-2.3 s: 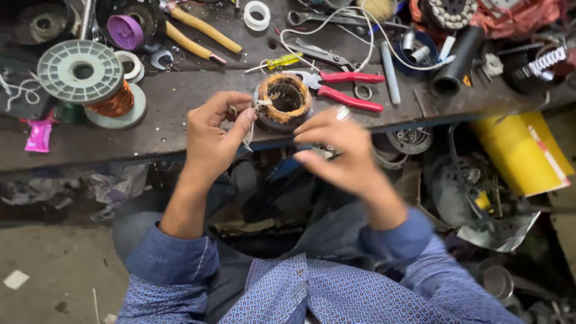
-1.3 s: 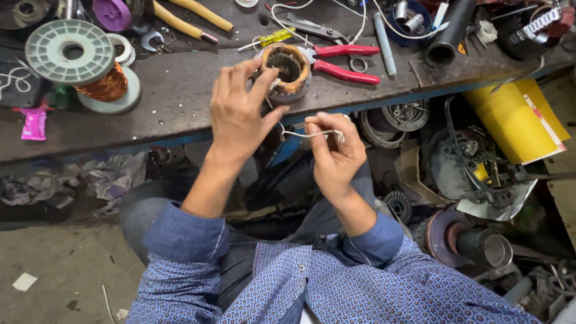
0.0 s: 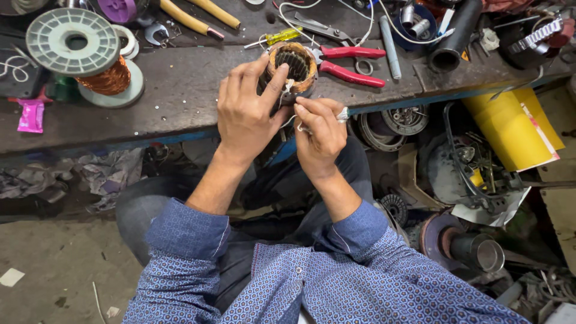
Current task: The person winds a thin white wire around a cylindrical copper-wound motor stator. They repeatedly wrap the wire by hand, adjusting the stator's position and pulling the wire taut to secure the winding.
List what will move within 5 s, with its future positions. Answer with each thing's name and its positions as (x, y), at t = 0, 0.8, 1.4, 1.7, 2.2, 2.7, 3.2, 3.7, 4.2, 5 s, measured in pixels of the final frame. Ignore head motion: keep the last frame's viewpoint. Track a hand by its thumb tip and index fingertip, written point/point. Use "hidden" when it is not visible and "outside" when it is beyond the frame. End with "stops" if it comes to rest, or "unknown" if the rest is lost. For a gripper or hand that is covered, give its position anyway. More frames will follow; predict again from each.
copper-wound motor stator: (290, 72) (292, 70) (290, 68) (288, 69) (277, 71) (271, 72) (270, 73) (270, 74) (270, 73) (271, 51)
thin white wire: (292, 121) (296, 119) (283, 114) (282, 110) (277, 119) (280, 118) (289, 108) (290, 108) (292, 107) (287, 99)
left hand: (285, 108)/(285, 66) (285, 106)/(285, 64) (286, 108)/(285, 64) (286, 104)/(283, 66) (282, 99)/(269, 87) (280, 96)/(265, 92) (287, 97)/(266, 100) (286, 97)/(266, 103) (291, 99)/(271, 102) (285, 102)/(279, 65)
right hand: (296, 111)/(298, 107) (297, 105)/(301, 100) (295, 100)/(298, 95) (295, 97)/(299, 93) (299, 107)/(303, 100) (291, 103)/(297, 96) (296, 105)/(298, 98) (298, 106)/(300, 102) (301, 102)/(303, 95) (307, 107)/(315, 95)

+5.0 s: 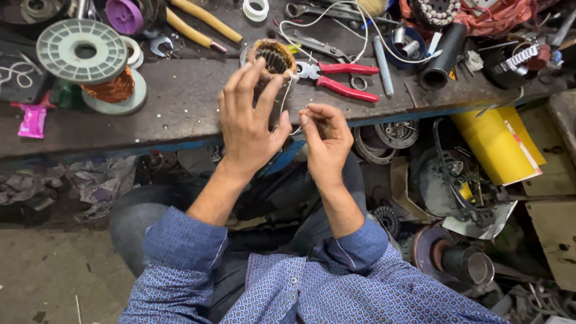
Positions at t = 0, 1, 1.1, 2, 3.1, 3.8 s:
copper-wound motor stator: (271, 65) (268, 71) (268, 71) (267, 72) (263, 72) (269, 77)
thin white wire: (284, 110) (283, 124) (283, 124) (300, 117) (284, 124) (272, 138)
left hand: (283, 113)/(278, 78) (287, 118)/(282, 124) (285, 116)/(285, 126) (273, 107)/(265, 79) (262, 107)/(253, 80) (263, 112)/(260, 87)
right hand: (304, 118)/(312, 106) (292, 128)/(293, 125) (293, 128)/(295, 126) (317, 107)/(320, 107) (295, 99)/(297, 99) (291, 100)/(295, 102)

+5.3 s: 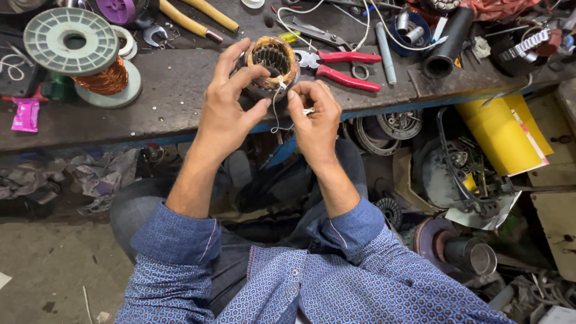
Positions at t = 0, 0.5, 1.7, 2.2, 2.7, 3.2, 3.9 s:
copper-wound motor stator: (271, 67) (273, 66) (273, 69) (278, 72) (279, 76) (281, 77) (279, 72)
thin white wire: (277, 127) (275, 126) (280, 132) (279, 125) (285, 134) stops
left hand: (266, 102)/(266, 73) (269, 103)/(266, 73) (278, 103)/(274, 91) (273, 98)/(263, 70) (283, 106)/(271, 75) (287, 107)/(271, 76) (289, 104)/(271, 77)
right hand: (290, 92)/(294, 93) (291, 96)/(294, 91) (294, 113)/(294, 111) (302, 99)/(305, 96) (295, 93)/(293, 84) (302, 95)/(302, 88) (301, 95)/(301, 88)

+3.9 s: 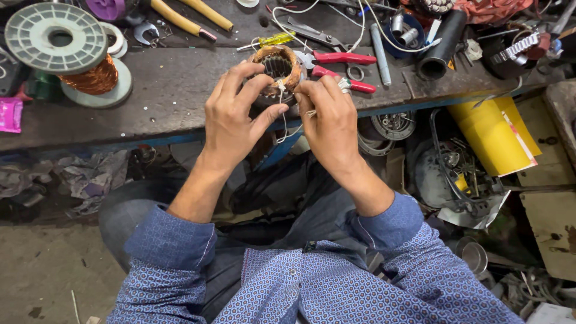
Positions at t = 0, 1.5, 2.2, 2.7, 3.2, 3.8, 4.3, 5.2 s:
copper-wound motor stator: (276, 74) (274, 106) (279, 97) (283, 95) (282, 91) (282, 94) (279, 91) (268, 86)
thin white wire: (284, 135) (284, 165) (290, 147) (288, 153) (285, 154) (290, 154) (294, 154) (274, 147)
left hand: (287, 107)/(269, 79) (281, 139)/(269, 107) (290, 137)/(292, 125) (293, 133)/(292, 125) (292, 131)/(290, 125) (295, 135)/(298, 129) (289, 110)/(290, 101) (273, 97)/(272, 87)
right hand: (299, 97)/(299, 90) (311, 145)/(311, 141) (307, 138)/(308, 132) (305, 136)/(303, 131) (313, 133)/(305, 140) (312, 134)/(306, 137) (317, 126)/(318, 126) (289, 106)/(292, 109)

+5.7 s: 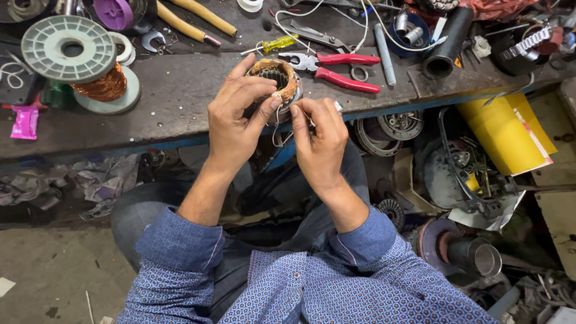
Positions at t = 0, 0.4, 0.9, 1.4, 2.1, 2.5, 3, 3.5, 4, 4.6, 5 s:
copper-wound motor stator: (275, 87) (274, 87) (273, 88) (276, 89) (280, 101) (284, 105) (288, 93) (288, 93) (285, 101) (283, 106) (287, 103)
thin white wire: (277, 142) (276, 147) (275, 145) (274, 136) (283, 145) (278, 145) (302, 127) (277, 159) (310, 83) (302, 83) (305, 83)
left hand: (279, 97)/(274, 88) (275, 94)/(270, 86) (273, 93)/(271, 86) (277, 102)/(275, 96) (283, 109)/(276, 108) (286, 111)/(280, 109) (268, 96)/(274, 97) (233, 245)/(245, 210) (291, 107)/(298, 88) (293, 123)/(281, 110) (281, 124)/(281, 114)
right hand: (294, 106)/(298, 107) (301, 111)/(303, 114) (301, 105)/(304, 108) (296, 108)/(299, 109) (300, 130)/(304, 126) (294, 135)/(300, 128) (303, 124)/(313, 104) (293, 117)/(287, 100) (331, 69)/(314, 80) stops

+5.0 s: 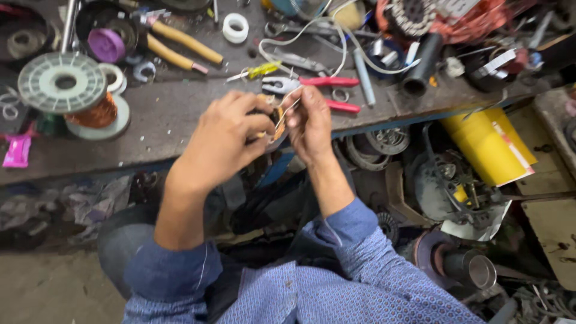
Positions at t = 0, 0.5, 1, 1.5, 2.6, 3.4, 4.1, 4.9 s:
copper-wound motor stator: (271, 124) (266, 121) (260, 122) (254, 123) (254, 123) (255, 124) (257, 120) (261, 118)
thin white wire: (288, 104) (283, 109) (278, 109) (278, 109) (284, 108) (284, 110) (287, 132) (272, 105)
left hand: (266, 144)/(265, 134) (267, 134)/(263, 135) (249, 146)/(252, 133) (248, 167)/(235, 154) (269, 154)/(251, 156) (252, 154)/(248, 150) (259, 146)/(260, 138) (268, 135)/(263, 129)
right hand: (309, 92)/(297, 97) (299, 99)/(292, 99) (293, 100)/(283, 96) (295, 98)/(286, 97) (302, 96)/(292, 96) (302, 98)/(292, 97) (307, 128)/(296, 127) (295, 94)/(288, 92)

